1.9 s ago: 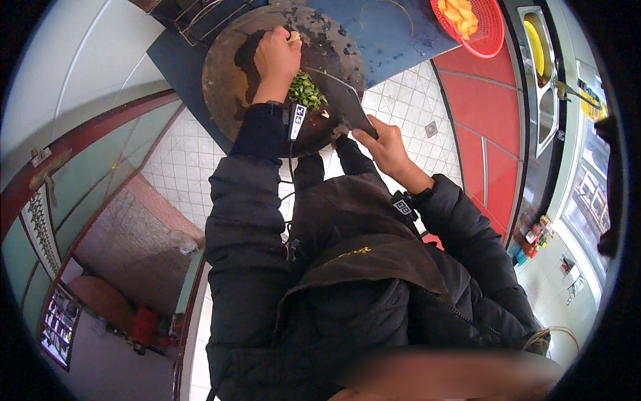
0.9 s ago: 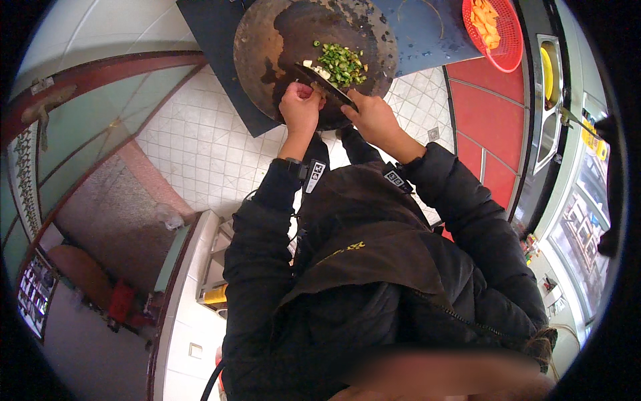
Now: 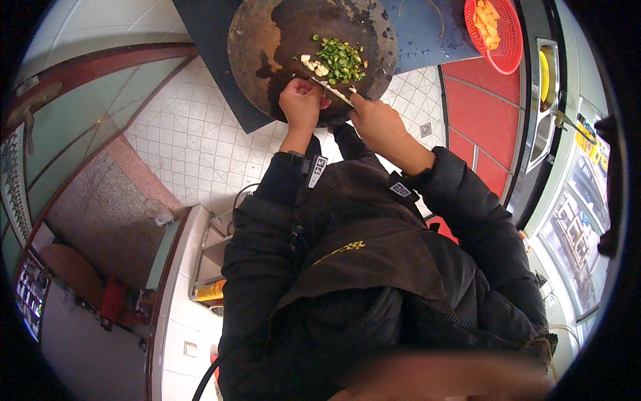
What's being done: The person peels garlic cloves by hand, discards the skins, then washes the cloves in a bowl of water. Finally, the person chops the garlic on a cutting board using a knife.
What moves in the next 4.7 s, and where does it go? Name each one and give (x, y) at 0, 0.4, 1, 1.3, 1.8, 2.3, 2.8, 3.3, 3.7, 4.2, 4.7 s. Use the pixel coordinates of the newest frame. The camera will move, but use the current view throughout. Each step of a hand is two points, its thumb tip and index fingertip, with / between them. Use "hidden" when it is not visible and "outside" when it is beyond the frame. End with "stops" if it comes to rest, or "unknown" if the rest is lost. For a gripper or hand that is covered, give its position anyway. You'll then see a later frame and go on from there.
steel kitchen cleaver: (327, 86) (323, 83) (313, 78) (318, 81) (327, 83) (308, 78) (338, 66) (342, 67) (332, 80) (345, 73) (331, 82)
left hand: (320, 83)/(316, 88) (319, 85)/(316, 88) (319, 87)/(316, 88) (319, 88)/(316, 88) (318, 89)/(316, 89) (316, 87)/(314, 87) (320, 85)/(309, 84) (322, 89)/(307, 79) (321, 90)/(310, 88) (331, 87)/(320, 78) (306, 84)/(297, 80)
right hand: (354, 113)/(357, 107) (345, 106)/(350, 98) (337, 102)/(340, 96) (340, 102)/(344, 96) (352, 113)/(357, 105) (333, 102)/(336, 96) (356, 97)/(360, 85) (363, 98)/(368, 90) (364, 101)/(373, 94) (368, 99)/(377, 96) (361, 107)/(370, 99)

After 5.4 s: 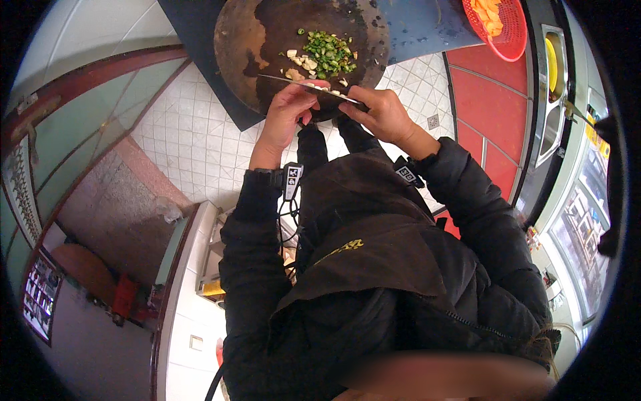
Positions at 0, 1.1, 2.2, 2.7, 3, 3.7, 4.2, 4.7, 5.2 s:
steel kitchen cleaver: (316, 89) (316, 76) (303, 73) (304, 73) (296, 68) (291, 68) (293, 69) stops
left hand: (313, 97)/(321, 84) (299, 78)/(293, 81) (301, 77)/(298, 81) (299, 77)/(298, 81) (299, 74)/(297, 80) (299, 76)/(298, 81) stops
right hand: (344, 110)/(353, 100) (336, 100)/(344, 95) (332, 95)/(337, 89) (329, 96)/(335, 89) (321, 90)/(327, 84) (317, 90)/(324, 83) (320, 91)/(326, 87) stops

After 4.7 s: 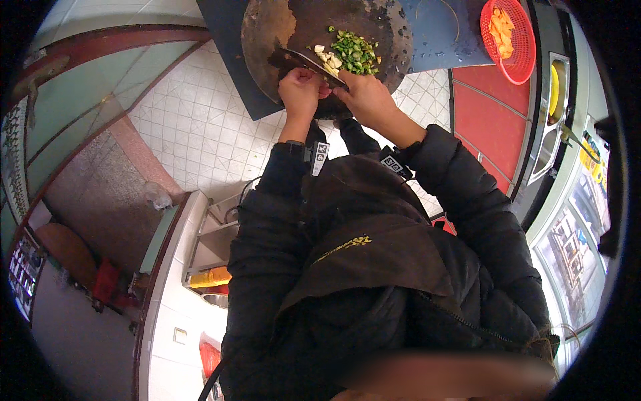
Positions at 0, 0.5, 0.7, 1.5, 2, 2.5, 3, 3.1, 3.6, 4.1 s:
steel kitchen cleaver: (314, 65) (318, 67) (314, 66) (346, 55) (346, 59) (349, 55) (333, 84) (333, 88) (329, 98) (348, 113)
piece of ginger: hidden hidden hidden (322, 69) (322, 68) (319, 70) (344, 69) (340, 74) (323, 77) (316, 72)
left hand: (318, 73)/(317, 77) (319, 76)/(317, 78) (320, 75)/(318, 77) (334, 76)/(306, 71) (330, 71)/(314, 66) (323, 79)/(319, 64) (284, 75)/(284, 67) (307, 82)/(306, 71) (322, 83)/(319, 72) (318, 75)/(317, 67)
right hand: (338, 91)/(346, 86) (343, 93)/(348, 90) (338, 93)/(344, 89) (360, 88)/(364, 81) (363, 92)/(366, 81) (358, 89)/(361, 85) (378, 96)/(377, 85) (376, 97)/(373, 88) (360, 98)/(356, 92) (396, 119)/(391, 109)

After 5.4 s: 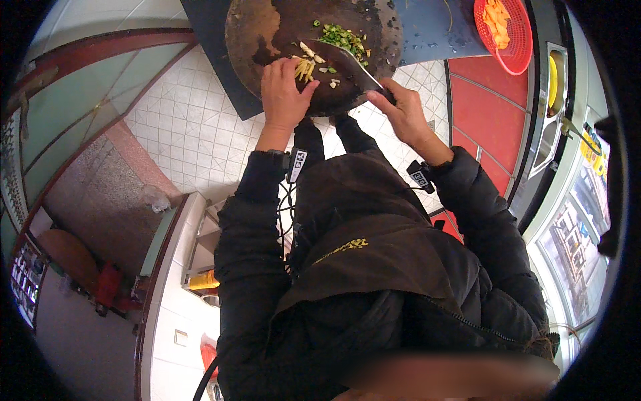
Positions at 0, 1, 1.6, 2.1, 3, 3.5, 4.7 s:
steel kitchen cleaver: (348, 65) (320, 63) (312, 65) (305, 63) (298, 63) (303, 60) (298, 67)
left hand: (311, 78)/(297, 64) (311, 79)/(295, 65) (304, 79)/(302, 75) (304, 79)/(303, 75) (302, 82)/(301, 81) (309, 76)/(302, 69) (304, 83)/(303, 80)
right hand: (371, 96)/(375, 92) (344, 88)/(351, 84) (336, 89)/(344, 84) (334, 86)/(341, 81) (327, 88)/(333, 82) (334, 85)/(342, 81) (328, 91)/(334, 85)

